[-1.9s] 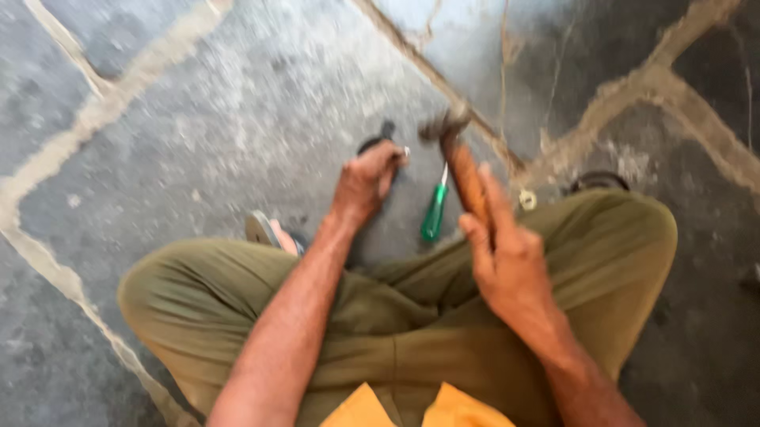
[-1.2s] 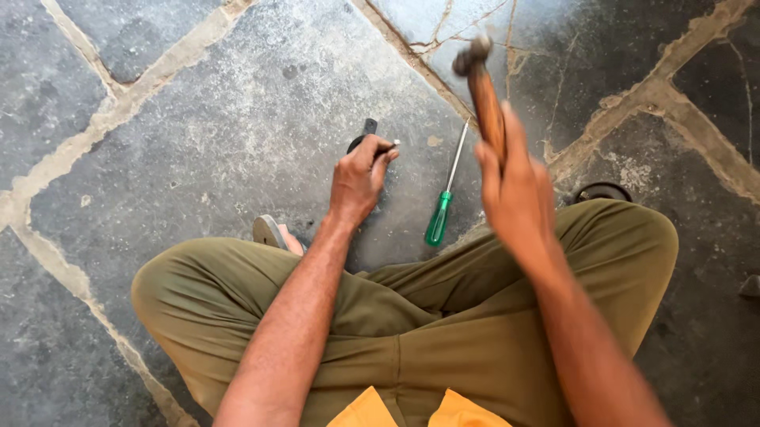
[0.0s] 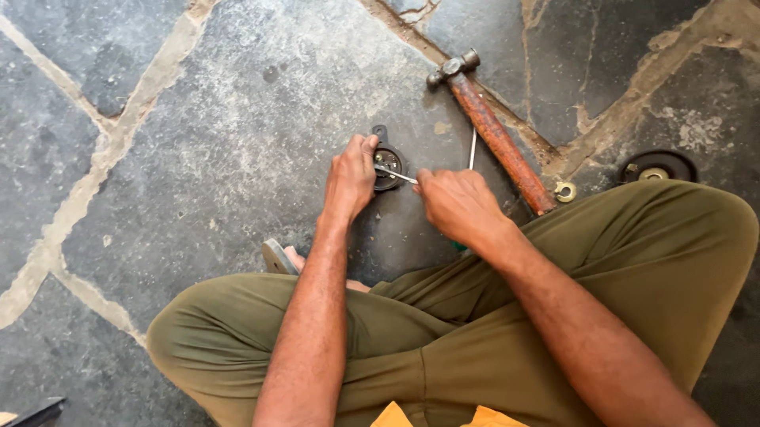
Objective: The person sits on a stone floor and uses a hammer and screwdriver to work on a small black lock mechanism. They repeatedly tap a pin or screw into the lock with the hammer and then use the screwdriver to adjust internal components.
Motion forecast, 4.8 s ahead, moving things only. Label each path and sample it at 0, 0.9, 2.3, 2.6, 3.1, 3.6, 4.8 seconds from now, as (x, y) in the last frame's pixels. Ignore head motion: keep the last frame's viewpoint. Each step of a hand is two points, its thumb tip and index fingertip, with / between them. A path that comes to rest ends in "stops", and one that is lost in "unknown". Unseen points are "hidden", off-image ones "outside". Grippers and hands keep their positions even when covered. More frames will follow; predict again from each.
wooden-handled ball-peen hammer: (492, 133) (492, 133) (657, 139) (646, 235) (505, 258) (499, 258) (627, 346)
round black lock mechanism: (387, 167) (388, 171) (409, 184) (407, 188) (398, 195) (396, 200) (395, 204)
thin metal pin punch: (401, 177) (445, 173) (395, 157) (396, 159) (397, 169) (393, 168) (405, 177)
left hand: (370, 137)/(364, 152) (421, 185)/(424, 165) (406, 171)/(399, 164) (406, 177)/(399, 169) (401, 187)/(395, 179) (399, 188)/(391, 180) (397, 199)/(395, 184)
right hand: (416, 187)/(429, 188) (420, 181)/(433, 171) (607, 178)/(596, 131) (590, 305)/(620, 208) (489, 306)/(521, 230) (484, 307)/(512, 229) (515, 365)/(612, 280)

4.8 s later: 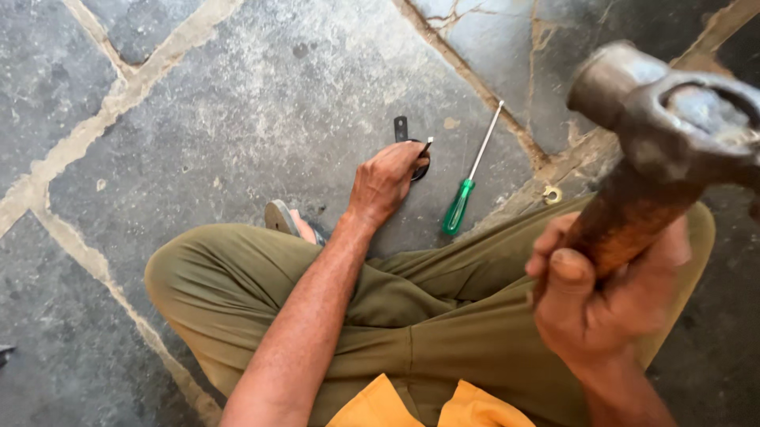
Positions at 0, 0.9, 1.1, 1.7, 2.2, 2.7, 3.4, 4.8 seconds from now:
wooden-handled ball-peen hammer: (629, 208) (502, 178) (500, 183) (487, 192) (517, 173) (463, 182) (701, 281) (472, 165)
thin metal pin punch: (425, 148) (403, 145) (409, 152) (412, 151) (413, 147) (417, 149) (424, 152) (420, 139)
left hand: (419, 162)/(420, 148) (412, 162)/(403, 153) (413, 165)/(407, 159) (414, 162)/(412, 157) (419, 156)/(412, 153) (423, 160)/(418, 154) (415, 162)/(419, 154) (417, 146)/(413, 143)
right hand: (539, 244)/(618, 177) (492, 211)/(517, 161) (490, 216)/(518, 165) (479, 227)/(507, 167) (501, 213)/(539, 147) (458, 213)/(481, 156) (570, 266)/(593, 227) (463, 193)/(487, 131)

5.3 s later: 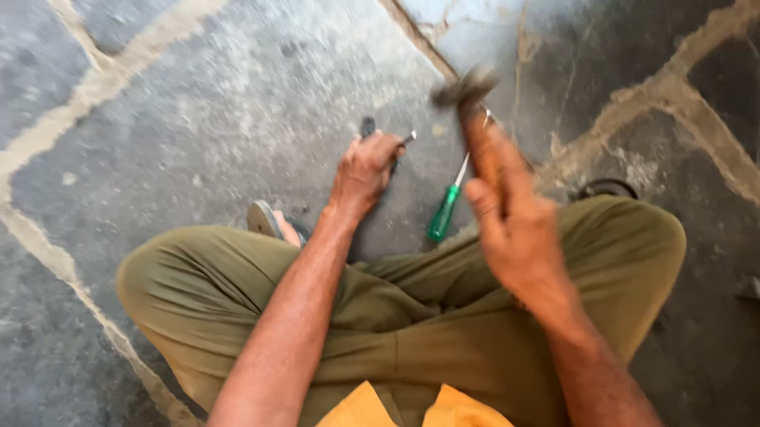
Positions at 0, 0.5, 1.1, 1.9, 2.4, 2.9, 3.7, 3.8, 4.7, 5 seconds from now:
wooden-handled ball-peen hammer: (482, 148) (444, 173) (511, 100) (500, 133) stops
round black lock mechanism: (385, 161) (393, 165) (384, 156) (380, 147) (354, 152) (309, 137) (291, 111) (282, 110) (277, 112) (284, 120)
thin metal pin punch: (406, 141) (407, 144) (408, 148) (401, 152) (364, 171) (411, 137) (376, 161) stops
green-handled screwdriver: (460, 178) (460, 178) (460, 178) (460, 178) (460, 178) (460, 178) (433, 100) (396, 92) (332, 155) (360, 123)
left hand: (398, 152)/(397, 146) (398, 158)/(401, 149) (373, 127)/(355, 120) (385, 111)/(388, 120) (324, 122)/(355, 128) (275, 102)/(311, 104) (252, 72)/(292, 71) (243, 75)/(280, 71) (248, 83)/(281, 79) (236, 86)/(275, 83)
right hand: (477, 187)/(503, 136) (447, 205)/(460, 163) (493, 104)/(525, 74) (418, 161)/(427, 167) (380, 186)/(386, 168) (429, 172)/(431, 152) (428, 154)/(446, 134) (415, 164)/(420, 134) (342, 224)/(341, 186) (348, 188)/(352, 154)

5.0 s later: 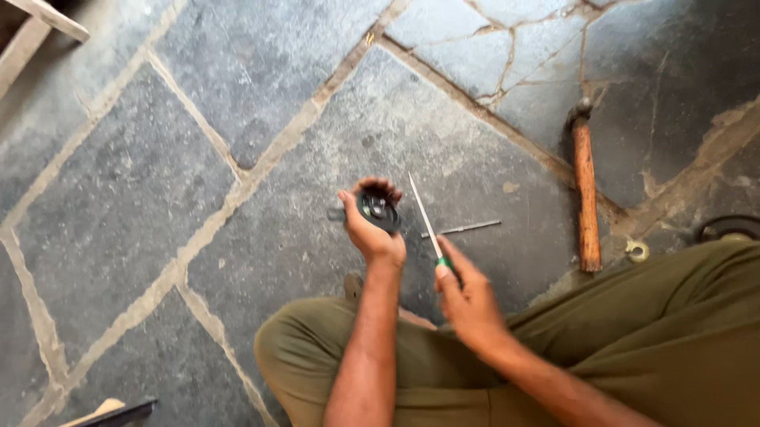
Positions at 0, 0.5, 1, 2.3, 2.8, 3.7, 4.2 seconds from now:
round black lock mechanism: (378, 210) (368, 202) (377, 202) (380, 201) (393, 211) (406, 210) (404, 212)
green-handled screwdriver: (435, 241) (431, 257) (437, 256) (447, 252) (442, 240) (472, 257) (474, 252)
left hand: (341, 191)/(369, 183) (332, 182)/(374, 177) (356, 183)/(377, 177) (352, 177)/(376, 170) (368, 189)/(384, 182) (391, 184)/(421, 169) (385, 187)/(410, 185)
right hand: (437, 264)/(438, 232) (453, 289)/(439, 255) (458, 292)/(443, 259) (470, 283)/(455, 253) (457, 274)/(443, 241) (499, 290)/(478, 255) (496, 279)/(474, 247)

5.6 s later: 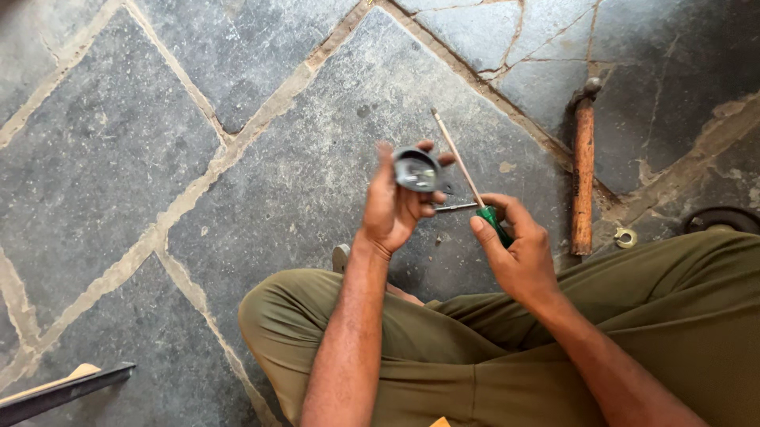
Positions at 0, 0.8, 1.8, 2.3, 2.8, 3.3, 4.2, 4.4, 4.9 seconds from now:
round black lock mechanism: (417, 171) (429, 182) (389, 177) (369, 172) (382, 170) (398, 177) (402, 180) (404, 181) (380, 176)
green-handled screwdriver: (475, 193) (458, 199) (438, 232) (425, 239) (448, 226) (457, 221) (463, 232) (460, 229) (432, 234)
left hand: (383, 147)/(433, 143) (386, 151)/(450, 156) (362, 145)/(399, 146) (337, 157)/(366, 148) (339, 149)/(387, 135) (370, 145)/(409, 149) (363, 145)/(417, 150) (371, 146)/(418, 151) (351, 149)/(386, 148)
right hand: (477, 220)/(482, 199) (461, 231)/(464, 198) (459, 266)/(447, 231) (442, 263)/(439, 226) (469, 258)/(458, 224) (477, 253)/(466, 223) (483, 261)/(467, 228) (475, 256)/(464, 226) (448, 264)/(444, 234)

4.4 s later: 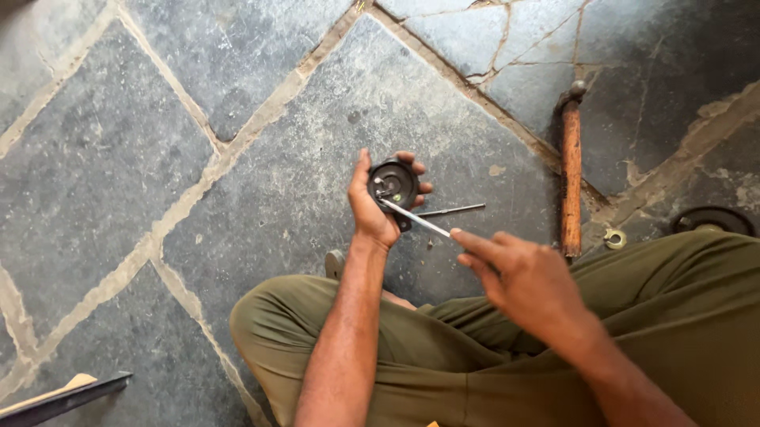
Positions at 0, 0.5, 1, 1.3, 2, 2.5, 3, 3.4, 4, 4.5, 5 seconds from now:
round black lock mechanism: (393, 186) (370, 182) (363, 179) (375, 179) (372, 187) (376, 186) (425, 208) (396, 186) (386, 188) (391, 186) (399, 187)
green-handled screwdriver: (446, 234) (421, 239) (434, 213) (442, 237) (433, 236) (422, 241) (475, 243) (436, 234) (415, 238) (419, 248) (466, 223)
left hand: (359, 152)/(405, 157) (340, 155)/(375, 154) (315, 156)/(363, 145) (336, 152)/(383, 144) (345, 159)/(378, 157) (349, 157)/(387, 158) (410, 160)/(439, 194) (363, 152)/(416, 162) (360, 168)/(394, 163) (362, 158)/(403, 164) (346, 150)/(424, 164)
right hand: (462, 260)/(451, 231) (437, 268)/(432, 239) (455, 244)/(448, 211) (463, 265)/(449, 230) (451, 261)/(443, 234) (440, 274)/(433, 244) (491, 262)/(483, 241) (456, 268)/(444, 237) (434, 270)/(426, 239) (423, 273)/(420, 237) (490, 254)/(475, 223)

